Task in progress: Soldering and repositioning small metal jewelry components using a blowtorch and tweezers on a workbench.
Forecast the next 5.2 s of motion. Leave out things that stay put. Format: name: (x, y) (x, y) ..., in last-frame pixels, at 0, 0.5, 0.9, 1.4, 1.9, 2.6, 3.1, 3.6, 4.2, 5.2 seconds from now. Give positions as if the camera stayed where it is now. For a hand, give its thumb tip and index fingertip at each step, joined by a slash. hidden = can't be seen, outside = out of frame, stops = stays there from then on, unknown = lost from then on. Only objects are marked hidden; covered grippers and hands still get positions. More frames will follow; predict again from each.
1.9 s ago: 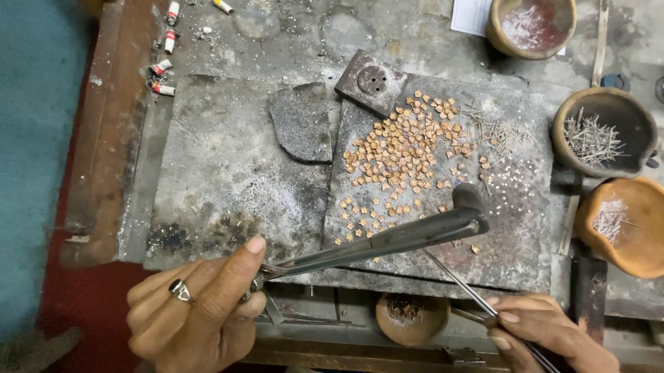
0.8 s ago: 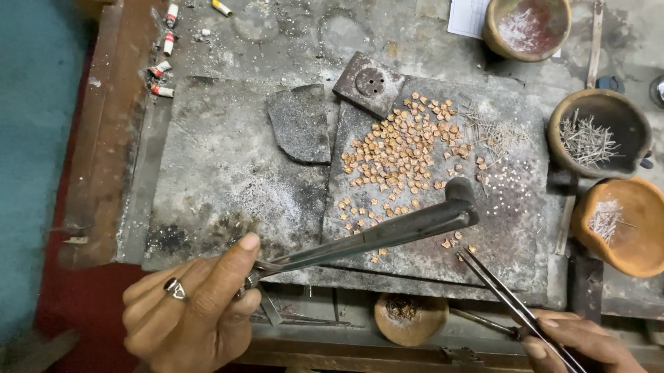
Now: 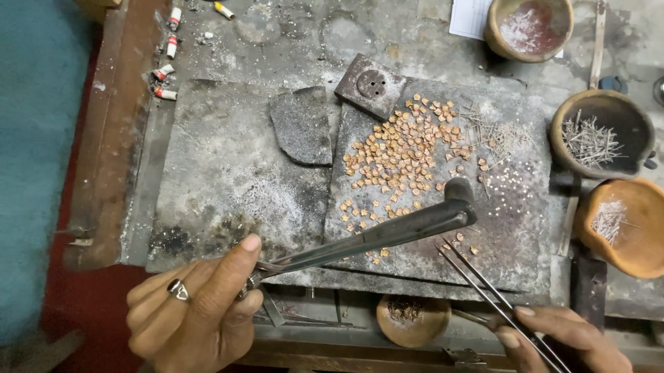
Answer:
metal blowtorch: (353, 246) (348, 244) (347, 242) (380, 248) (418, 242) (432, 241) (432, 242) (435, 243) (433, 247) (393, 278)
long steel tweezers: (503, 307) (539, 308) (507, 311) (575, 295) (626, 318) (598, 302) (598, 302) (599, 303) (600, 306) (594, 327)
thin silver pin: (468, 227) (468, 227) (468, 227) (498, 234) (528, 241) hidden hidden (502, 216) (501, 217) (492, 253)
left hand: (256, 291)/(250, 240) (254, 285)/(252, 239) (257, 284)/(252, 239) (296, 282)/(296, 240) (331, 273)/(336, 230) (350, 269)/(358, 228) (352, 267)/(360, 227) (353, 263)/(365, 229) (348, 273)/(357, 232) (312, 286)/(320, 256)
right hand: (502, 323)/(518, 308) (536, 323)/(544, 310) (505, 325)/(520, 308) (564, 306)/(568, 285) (604, 305)/(618, 303) (577, 282)/(593, 281) (576, 282)/(590, 280) (577, 283)/(590, 281) (580, 287)/(593, 285) (576, 317)/(589, 317)

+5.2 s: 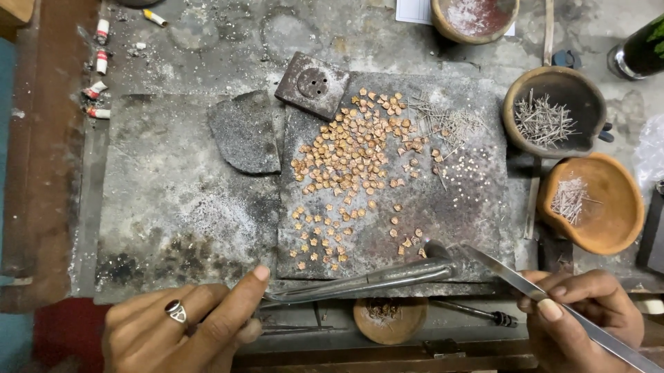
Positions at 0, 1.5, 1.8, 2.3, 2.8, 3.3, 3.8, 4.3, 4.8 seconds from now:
metal blowtorch: (344, 287) (360, 283) (362, 288) (364, 291) (366, 287) (366, 286) (366, 288) (319, 252) (322, 243)
long steel tweezers: (560, 310) (553, 306) (552, 305) (551, 305) (551, 305) (553, 303) (554, 304) (559, 306) (556, 260)
left hand: (259, 304)/(263, 273) (273, 305)/(275, 272) (274, 310)/(276, 276) (281, 317)/(285, 276) (284, 313)/(288, 273) (283, 314)/(287, 274) (282, 313)/(284, 274) (208, 295)/(212, 254) (221, 298)/(224, 245)
right hand: (543, 302)/(556, 300) (540, 300)/(554, 299) (541, 299)/(555, 299) (541, 300)/(554, 298) (543, 301)/(555, 299) (541, 298)/(555, 299) (542, 298)/(555, 299) (547, 304)/(560, 304) (531, 248)/(545, 241)

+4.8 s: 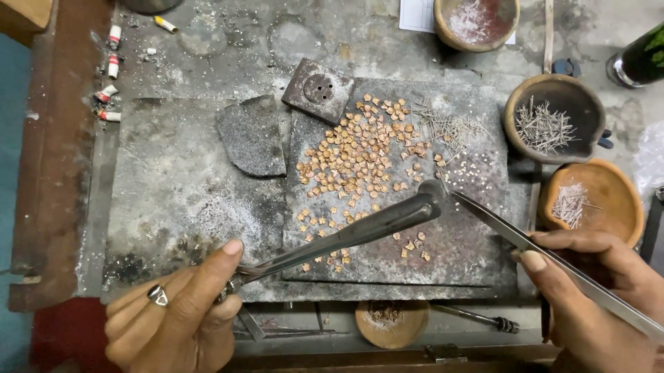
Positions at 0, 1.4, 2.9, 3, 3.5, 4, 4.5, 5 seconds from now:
metal blowtorch: (327, 245) (357, 249) (365, 250) (366, 251) (370, 250) (368, 249) (324, 246) (348, 302)
long steel tweezers: (555, 265) (566, 286) (562, 285) (560, 286) (558, 283) (558, 283) (535, 300) (528, 317)
thin silver pin: (452, 194) hidden hidden hidden (456, 204) (453, 204) (453, 232) (437, 257)
left hand: (228, 297)/(231, 246) (255, 298)/(265, 248) (280, 293)/(289, 247) (283, 292)/(289, 247) (285, 287)/(294, 247) (285, 287)/(292, 247) (227, 298)/(235, 251) (252, 315)/(259, 286)
right hand: (531, 253)/(544, 246) (537, 264)/(549, 263) (534, 268)/(552, 270) (533, 265)/(551, 270) (530, 266)/(548, 268) (529, 264)/(546, 266) (533, 305)/(548, 304) (523, 317)/(538, 320)

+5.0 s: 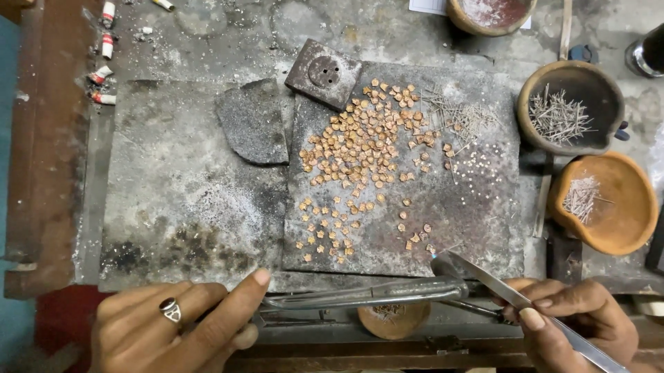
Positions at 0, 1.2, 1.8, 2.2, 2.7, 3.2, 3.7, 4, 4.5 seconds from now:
metal blowtorch: (353, 295) (359, 293) (360, 292) (359, 292) (303, 245) (332, 244) (369, 249) (381, 245) (388, 244)
long steel tweezers: (534, 312) (532, 313) (532, 313) (532, 312) (547, 316) (566, 259) (565, 301) (577, 290) (575, 285)
thin silver pin: hidden hidden hidden hidden hidden (453, 175) (462, 240) hidden hidden
left hand: (254, 307)/(261, 278) (265, 315)/(272, 279) (267, 312)/(275, 278) (262, 310)/(270, 275) (189, 297)/(194, 248) (234, 294)/(239, 240) (274, 288)/(283, 245) (291, 285)/(297, 235) (303, 283)/(308, 233)
right hand: (529, 312)/(545, 315) (526, 314)/(543, 315) (526, 316)/(543, 315) (524, 313)/(541, 314) (536, 322)/(552, 320) (527, 247)/(544, 230) (553, 310)/(552, 299) (548, 267)/(564, 261) (547, 264)/(562, 261)

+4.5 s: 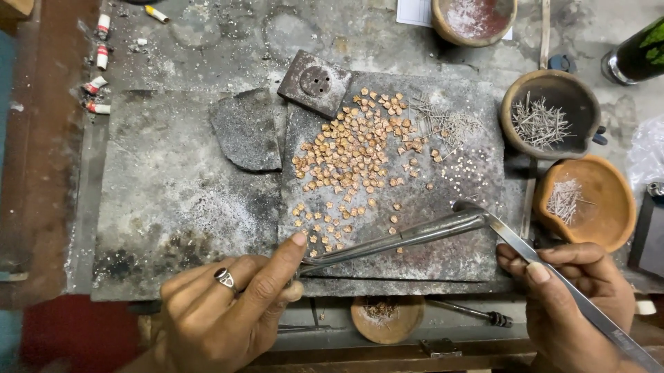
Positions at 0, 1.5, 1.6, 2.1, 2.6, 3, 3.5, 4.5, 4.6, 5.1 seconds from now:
metal blowtorch: (378, 245) (322, 269) (325, 276) (329, 277) (338, 279) (332, 284) (325, 282) (341, 285) (342, 283) (342, 279)
long steel tweezers: (560, 283) (512, 300) (509, 299) (511, 296) (504, 295) (511, 303) (504, 312) (500, 301) stops
left hand: (295, 284)/(300, 236) (224, 296)/(230, 264) (230, 296)/(235, 264) (235, 297)/(240, 268) (246, 296)/(250, 269) (227, 298)/(234, 270) (221, 300)/(224, 269) (243, 296)/(248, 272) (248, 295)/(250, 271) (250, 287)/(254, 269)
right hand: (533, 263)/(547, 260) (502, 303)/(518, 297) (496, 301)/(514, 297) (504, 302)/(519, 298) (496, 299)/(515, 297) (512, 314)/(525, 307) (498, 318)/(510, 311) (507, 323)/(513, 304) (508, 322)/(515, 303) (502, 321)/(514, 310)

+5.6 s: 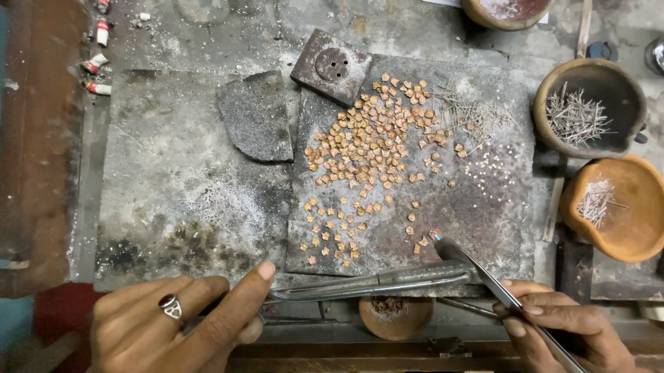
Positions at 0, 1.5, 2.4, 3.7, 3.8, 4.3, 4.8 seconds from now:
metal blowtorch: (358, 284) (361, 289) (305, 250) (309, 245) (312, 243) (322, 244) (354, 248)
long steel tweezers: (520, 310) (523, 311) (531, 320) (601, 178) (598, 178) (601, 185) (610, 262)
left hand: (267, 294)/(267, 273) (254, 299)/(263, 273) (180, 290)/(173, 251) (182, 292)/(187, 249) (181, 295)/(189, 249) (203, 308)/(207, 247) (245, 298)/(253, 244)
right hand: (514, 324)/(531, 320) (514, 322)/(528, 316) (525, 336)/(537, 320) (577, 173)/(592, 159) (569, 176)/(586, 160) (564, 186)/(579, 168) (615, 280)/(601, 264)

